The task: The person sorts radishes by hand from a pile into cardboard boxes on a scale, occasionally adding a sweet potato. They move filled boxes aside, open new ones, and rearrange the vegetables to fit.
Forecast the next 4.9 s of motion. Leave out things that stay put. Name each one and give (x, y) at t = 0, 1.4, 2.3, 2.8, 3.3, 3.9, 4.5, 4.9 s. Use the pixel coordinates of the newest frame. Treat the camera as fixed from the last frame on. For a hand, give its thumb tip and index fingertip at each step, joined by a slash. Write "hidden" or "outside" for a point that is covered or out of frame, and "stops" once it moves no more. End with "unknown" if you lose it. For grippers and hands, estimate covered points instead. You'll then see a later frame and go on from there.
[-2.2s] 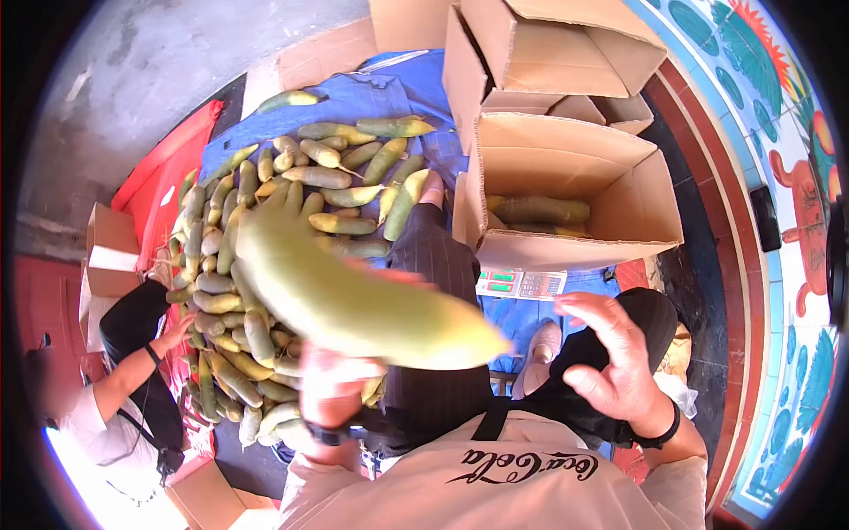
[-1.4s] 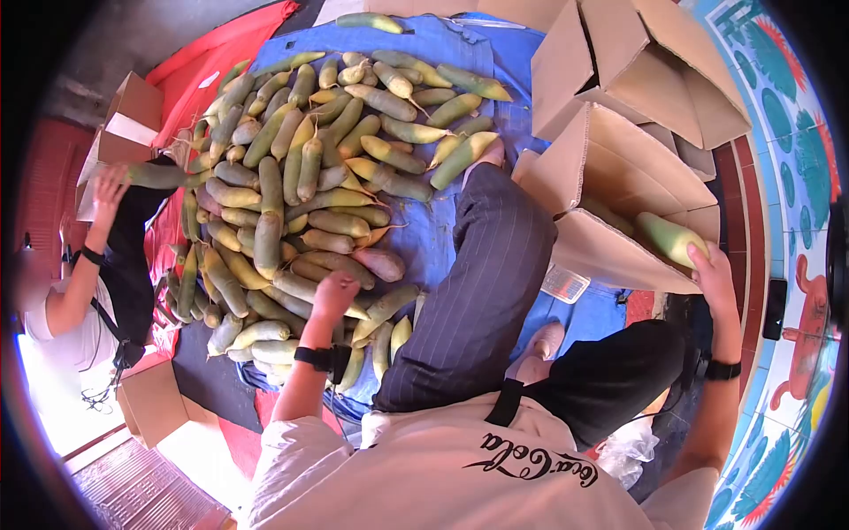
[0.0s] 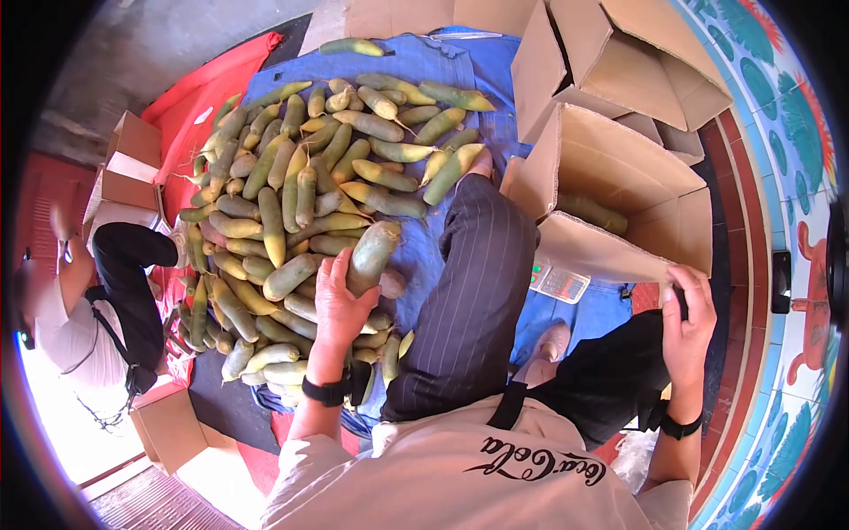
curved green-yellow radish: (371, 256) (693, 241) (610, 218) stops
long yellow-green radish: hidden hidden (358, 322) (330, 270) (439, 296) (692, 214) (615, 191) (591, 189)
left hand: (376, 290)/(353, 250) (372, 294)/(364, 276) (354, 325)/(359, 317) (310, 265)/(306, 254) (355, 302)/(373, 254) (519, 266)/(523, 232) (497, 249)/(514, 242) (488, 256)/(505, 249)
right hand: (670, 289)/(673, 269) (720, 262)/(723, 245) (695, 265)/(694, 258) (693, 297)/(695, 288) (591, 382)/(617, 323) (705, 281)/(717, 252) (642, 212)/(645, 191) (691, 240)/(693, 230)

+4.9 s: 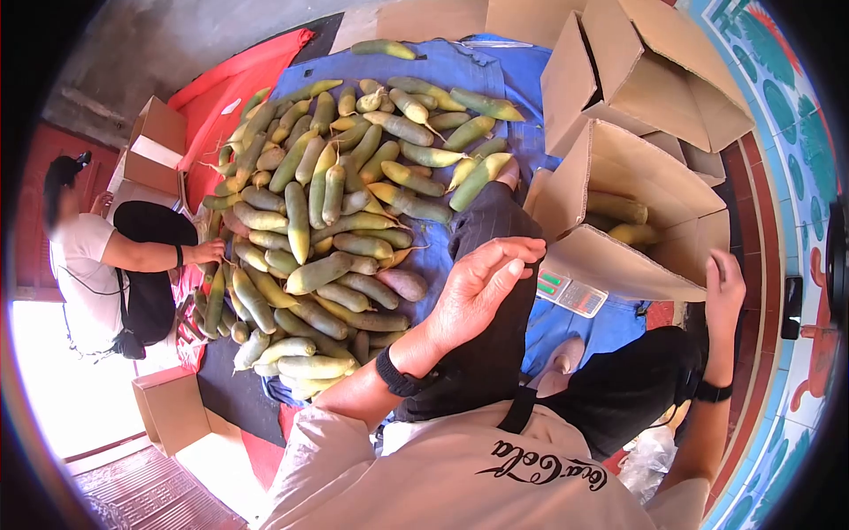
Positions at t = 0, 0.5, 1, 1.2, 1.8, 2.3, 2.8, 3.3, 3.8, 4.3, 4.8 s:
purple sweet potato: (403, 284) (403, 284) (406, 282) (399, 278) (397, 277) (396, 234) (580, 339) (704, 249) (671, 245) (671, 231) (671, 231)
left hand: (519, 265)/(535, 259) (357, 257)/(366, 261) (416, 300)/(417, 282) (418, 289)/(421, 279) (412, 293)/(420, 278) (357, 237)/(359, 223) (564, 360)/(556, 279) (432, 256)/(430, 235) (392, 332)/(384, 325) (406, 361)/(398, 345) (417, 360)/(407, 336)
right hand: (709, 261)/(711, 251) (707, 335)/(708, 330) (706, 335)/(707, 331) (707, 335)/(706, 331) (706, 332)/(705, 328) (707, 330)/(708, 325) (612, 375)/(624, 318) (726, 280)/(734, 261) (693, 236)/(691, 235) (715, 296)/(715, 290) (710, 340)/(711, 334)

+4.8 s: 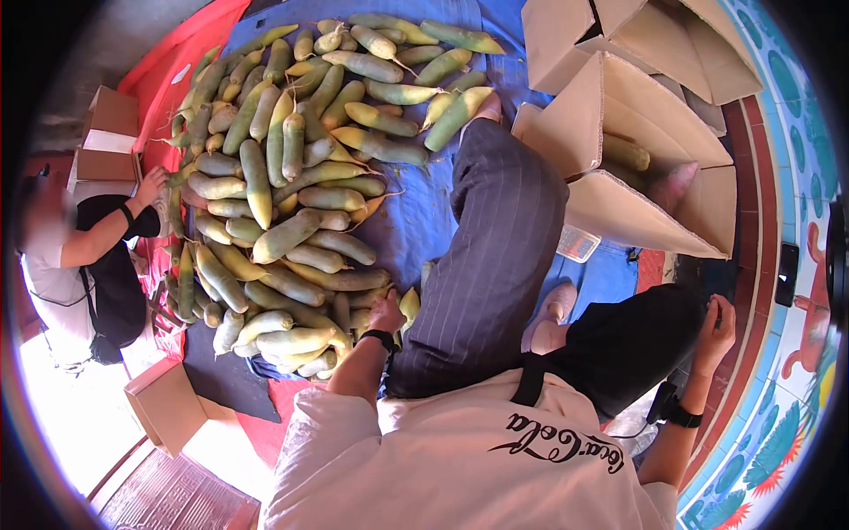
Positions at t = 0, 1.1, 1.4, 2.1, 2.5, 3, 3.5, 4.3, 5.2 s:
thick green radish with yellow tip: (406, 307) (394, 315) (375, 279) (620, 305) (712, 235) (662, 191) (652, 194) stops
slender green radish with yellow end: hidden hidden hidden hidden hidden (427, 285) (412, 269) (377, 231) (647, 286)
left hand: (401, 317)/(388, 292) (398, 316)/(400, 309) (373, 290)/(359, 269) (574, 348)/(576, 283) (446, 220)/(435, 179) (411, 282)/(406, 269) (425, 272)/(426, 268) (352, 251)/(336, 245) (601, 311)/(615, 246)
right hand: (717, 303)/(718, 296) (708, 300)/(708, 295) (711, 302)/(712, 297) (684, 348)/(673, 286) (769, 273)/(751, 244) (704, 195)/(704, 188) (725, 253)/(726, 247) (719, 294)/(721, 287) (726, 307)/(710, 282)

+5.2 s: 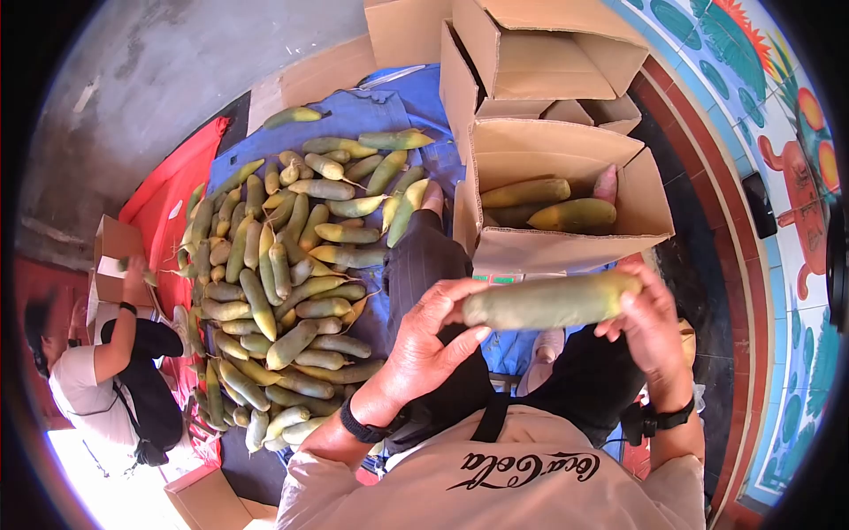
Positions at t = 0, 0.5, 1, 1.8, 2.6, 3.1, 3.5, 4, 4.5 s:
slender green radish with yellow end: (547, 302) (568, 192) (533, 207) stops
small green radish: hidden hidden hidden (408, 394) hidden hidden (409, 398) (384, 358) (319, 305)
thin tapered green radish: hidden hidden hidden (393, 405) hidden hidden (406, 409) (390, 374) (339, 287)
left hand: (487, 335)/(480, 283) (474, 296)/(466, 251) (381, 294)/(380, 271) (393, 392)/(386, 385) (428, 384)/(432, 376) (432, 385)/(430, 381) (413, 389)/(408, 395) (361, 357)/(358, 359) (285, 295)/(291, 297)
right hand: (628, 285)/(616, 271) (602, 195)/(605, 180) (670, 252)/(669, 247) (672, 282)/(671, 276) (669, 281)/(667, 277) (668, 279)/(665, 275) (666, 280)/(665, 275) (670, 281)/(667, 277) (672, 286)/(670, 281)

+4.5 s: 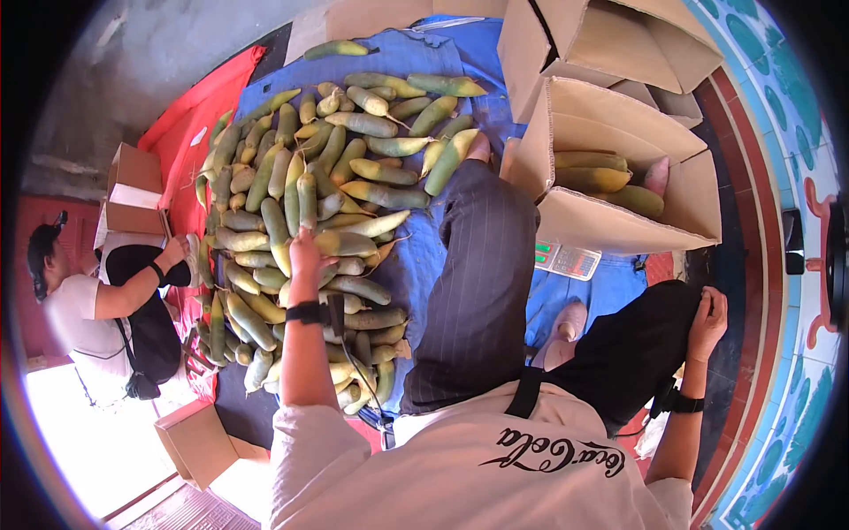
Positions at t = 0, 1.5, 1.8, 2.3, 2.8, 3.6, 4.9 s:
small green radish: (345, 244) (639, 170) stops
plump pale green radish: (308, 281) (308, 281) (308, 281) (308, 281) (308, 280) (308, 279) (489, 278)
left hand: (311, 229)/(316, 232) (533, 248)/(542, 233) (533, 250)/(543, 237) (523, 253)/(536, 241) (324, 261)/(333, 257) (306, 300)/(283, 282) (517, 368)/(523, 287)
right hand: (710, 293)/(708, 288) (690, 180)/(695, 167) (706, 230)/(708, 223) (705, 293)/(706, 287) (702, 292)/(702, 286) (698, 291)/(699, 286) (569, 372)/(587, 312)

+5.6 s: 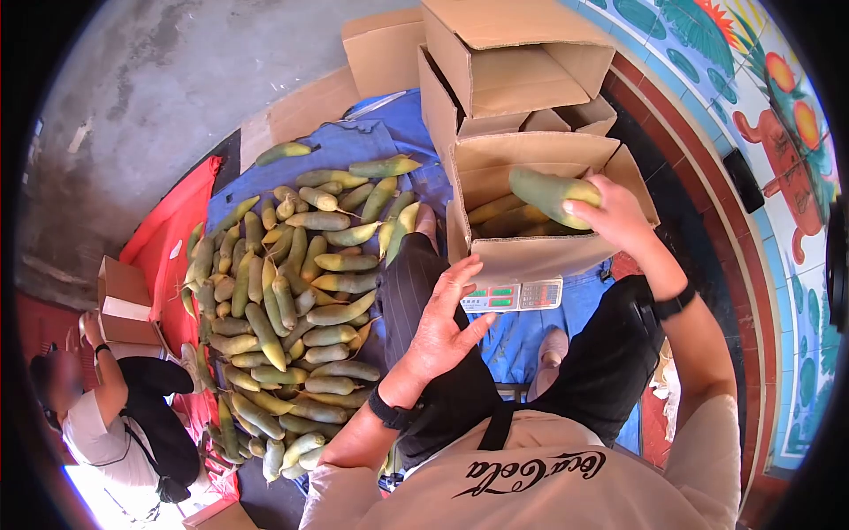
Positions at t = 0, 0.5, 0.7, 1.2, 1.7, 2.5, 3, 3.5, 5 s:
plump pale green radish: (554, 197) (499, 209) stops
left hand: (495, 319)/(483, 263) (485, 312)/(478, 265) (482, 312)/(478, 271) (474, 307)/(480, 280) (473, 309)/(480, 287) unknown
right hand: (569, 205)/(584, 189) (576, 198)/(571, 190) (630, 222)/(628, 214) (666, 278)/(666, 274) stops

